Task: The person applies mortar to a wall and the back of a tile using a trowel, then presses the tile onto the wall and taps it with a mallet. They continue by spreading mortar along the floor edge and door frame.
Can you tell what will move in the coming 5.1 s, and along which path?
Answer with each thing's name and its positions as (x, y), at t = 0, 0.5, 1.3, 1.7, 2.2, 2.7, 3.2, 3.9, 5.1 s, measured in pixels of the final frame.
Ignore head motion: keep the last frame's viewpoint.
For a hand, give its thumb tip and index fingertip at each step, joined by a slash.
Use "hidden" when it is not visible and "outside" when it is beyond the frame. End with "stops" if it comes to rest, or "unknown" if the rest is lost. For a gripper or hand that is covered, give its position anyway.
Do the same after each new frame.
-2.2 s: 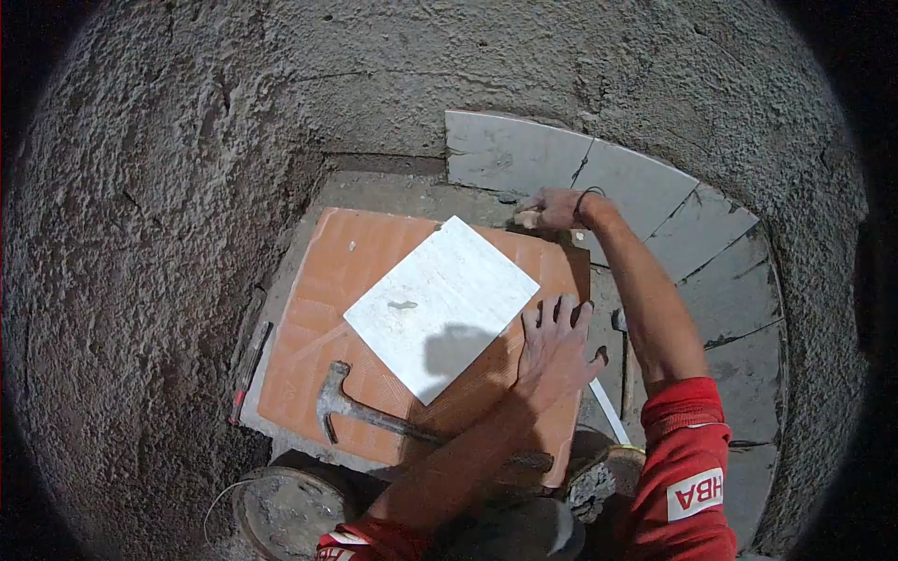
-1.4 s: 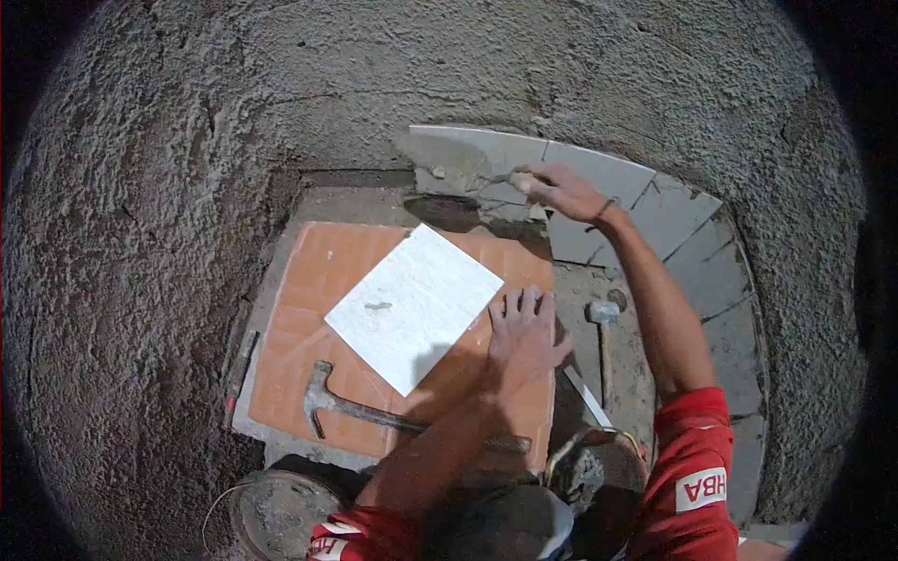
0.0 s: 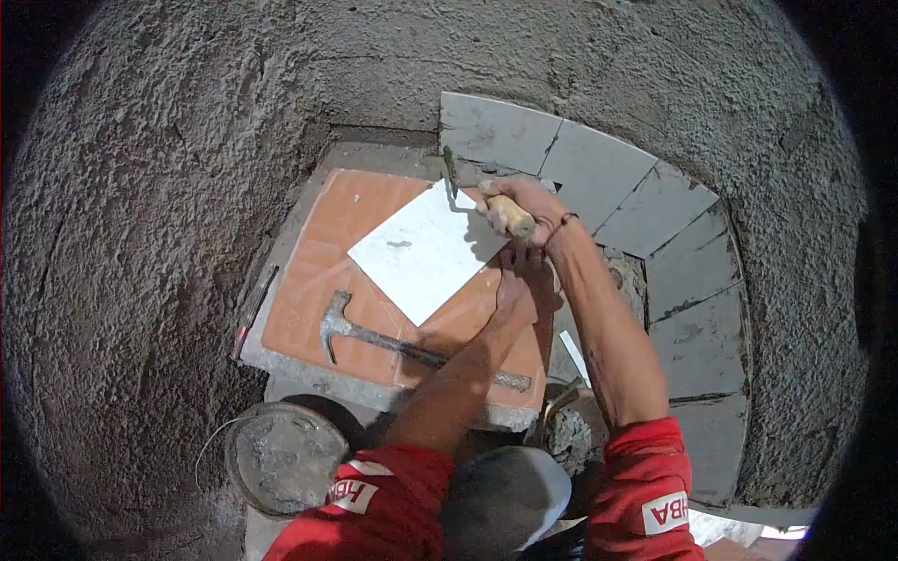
steel trowel with wooden handle: (457, 196) (448, 169) (445, 168) (453, 158) (466, 164) (451, 168) (460, 171) (574, 149) (601, 223)
left hand: (556, 301)/(543, 268) (559, 281)/(546, 257) (553, 274)/(545, 251) (568, 284)/(540, 258) (562, 288)/(544, 254) (552, 284)/(534, 250) (567, 279)/(545, 243) (567, 289)/(548, 254) (568, 286)/(553, 253)
right hand: (489, 182)/(485, 195) (464, 154)/(457, 164) (461, 160)/(453, 168) (484, 160)/(481, 153) (508, 171)/(497, 156) (491, 171)/(493, 159) (490, 184)/(475, 166) (628, 205)/(625, 172) (624, 257)/(632, 244)

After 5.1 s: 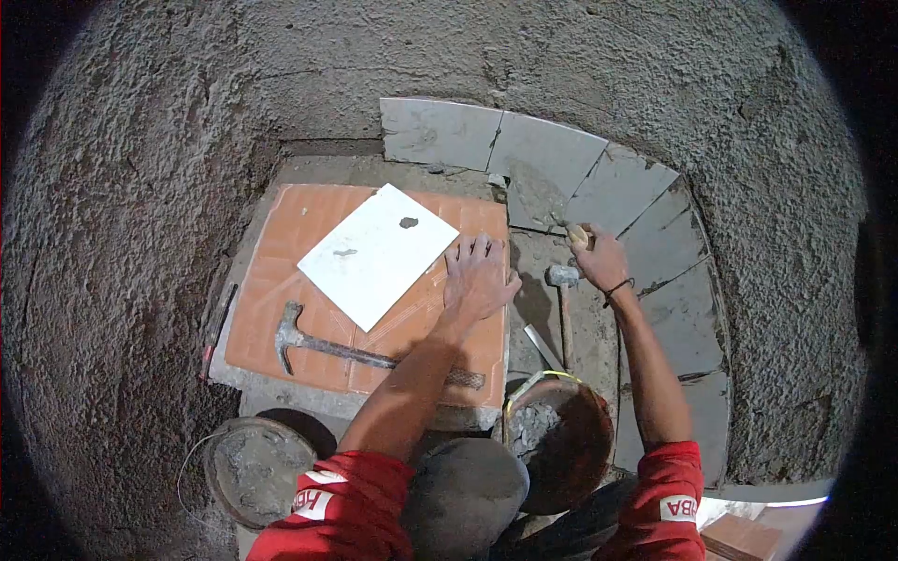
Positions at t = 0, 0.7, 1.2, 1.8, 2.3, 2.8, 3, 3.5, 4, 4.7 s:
steel trowel with wooden handle: (547, 210) (426, 140) (508, 158) (491, 166) (476, 170) (481, 175) (470, 173) (494, 167) (499, 173) (490, 172)
right hand: (574, 242)/(583, 228) (451, 165)/(436, 145) (549, 185)/(534, 172) (531, 185)/(509, 175) (513, 199)/(495, 184) (517, 202)/(502, 188) (508, 204)/(491, 188) (533, 195)/(516, 181) (536, 201)/(522, 190) (527, 203)/(515, 186)

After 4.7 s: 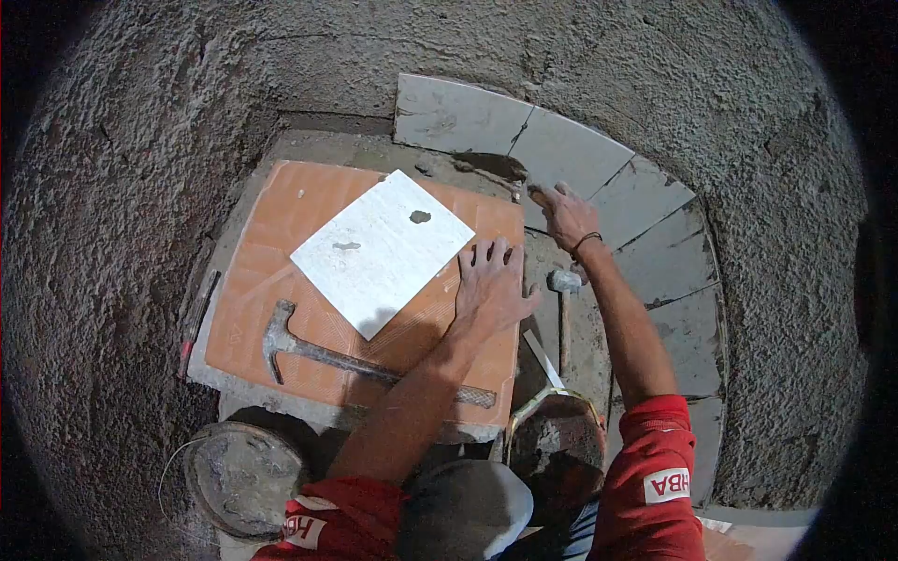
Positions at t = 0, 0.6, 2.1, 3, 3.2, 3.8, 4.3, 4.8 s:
steel trowel with wooden handle: (511, 170) (554, 174) (561, 461) (561, 461) (561, 461) (561, 461) (561, 461) (568, 465)
left hand: (533, 289)/(517, 252) (537, 290)/(521, 248) (433, 163)/(435, 150) (450, 156)/(445, 148) (448, 152)/(443, 146) (451, 147)/(443, 145) (546, 218)/(533, 207) (544, 327)/(530, 290)
right hand: (550, 209)/(538, 189) (588, 225)/(585, 200) (674, 490)/(678, 480) (661, 479)/(666, 469) (660, 476)/(664, 467) (660, 471)/(661, 465) (610, 488)/(613, 486) (619, 488)/(629, 479)

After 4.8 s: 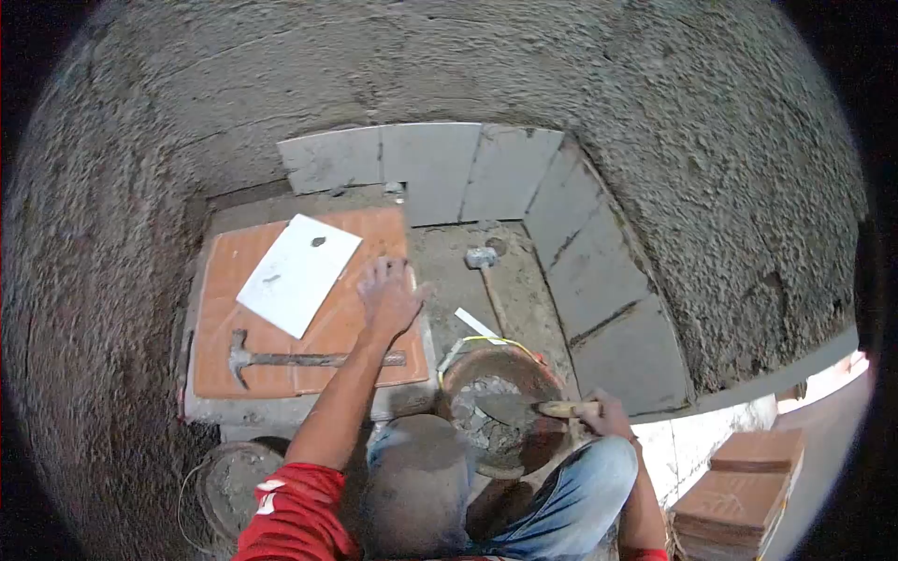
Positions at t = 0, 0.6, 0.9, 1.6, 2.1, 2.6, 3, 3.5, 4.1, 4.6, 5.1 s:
steel trowel with wooden handle: (525, 410) (562, 423) (566, 447) (435, 182) (305, 163) (307, 160) (335, 149) (369, 146) (405, 131) (585, 405) (578, 412)
left hand: (426, 285)/(405, 262) (421, 283)/(398, 258) (420, 284)/(396, 256) (412, 282)/(391, 259) (408, 289)/(399, 268) (392, 287)/(411, 278) (409, 281)/(396, 262) (414, 280)/(391, 262) stops
right hand: (581, 413)/(593, 404) (618, 452)/(608, 451) (645, 479)/(638, 478) (450, 256)/(449, 215) (310, 207)/(311, 180) (309, 195)/(311, 176) (346, 192)/(343, 170) (384, 195)/(382, 167) (420, 199)/(421, 163) (634, 421)/(636, 397) (621, 440)/(622, 442)

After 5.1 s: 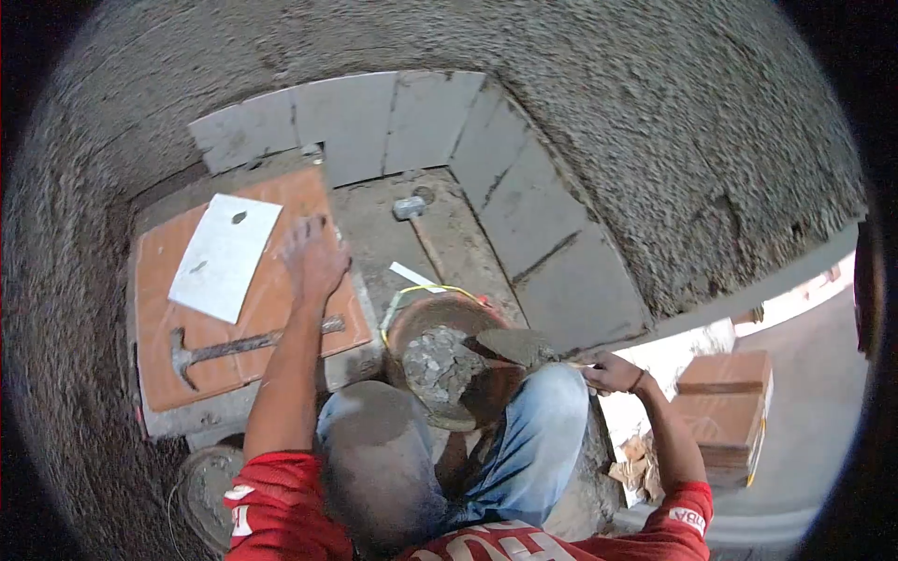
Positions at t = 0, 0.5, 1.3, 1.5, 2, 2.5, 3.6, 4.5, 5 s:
steel trowel with wooden handle: (533, 351) (620, 341) (548, 158) (569, 173) (598, 207) (633, 255) (657, 340) (672, 391) (676, 351)
left hand: (345, 243)/(322, 219) (345, 241)/(322, 219) (349, 241)/(330, 223) (349, 241)/(329, 222) (348, 245)/(331, 227) (344, 243)/(326, 221) (354, 248)/(339, 226) (351, 245)/(334, 224) (348, 242)/(330, 219)
right hand: (584, 374)/(585, 376) (634, 402)/(629, 398) (534, 138)/(530, 149) (552, 144)/(548, 153) (594, 179)/(592, 188) (638, 249)/(636, 264) (657, 342)/(650, 352) (645, 419)/(636, 432) (665, 393)/(671, 400)

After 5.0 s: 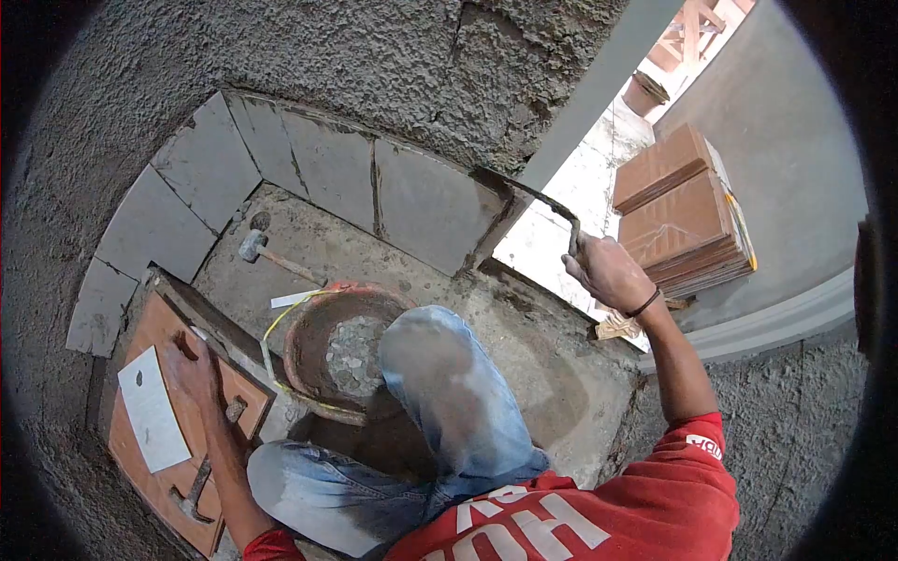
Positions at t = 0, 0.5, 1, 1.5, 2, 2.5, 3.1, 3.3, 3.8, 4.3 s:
steel trowel with wooden handle: (550, 205) (545, 205) (517, 235) (503, 202) (410, 334) (533, 329) (372, 214) (366, 215) (324, 170) (349, 173)
left hand: (197, 340)/(175, 335) (197, 337)/(176, 334) (198, 337)/(179, 333) (198, 337)/(180, 334) (200, 337)/(182, 332) (202, 335)/(183, 329) (310, 338)/(270, 298) (312, 332)/(276, 300) (299, 333)/(265, 303) (297, 337)/(262, 301)
right hand: (567, 260)/(583, 259) (567, 260)/(584, 259) (539, 291)/(551, 278) (528, 257)/(539, 246) (481, 359)/(478, 340) (523, 345)/(527, 344) (364, 231)/(368, 254) (360, 233)/(365, 256) (320, 194)/(326, 208) (336, 197)/(338, 214)

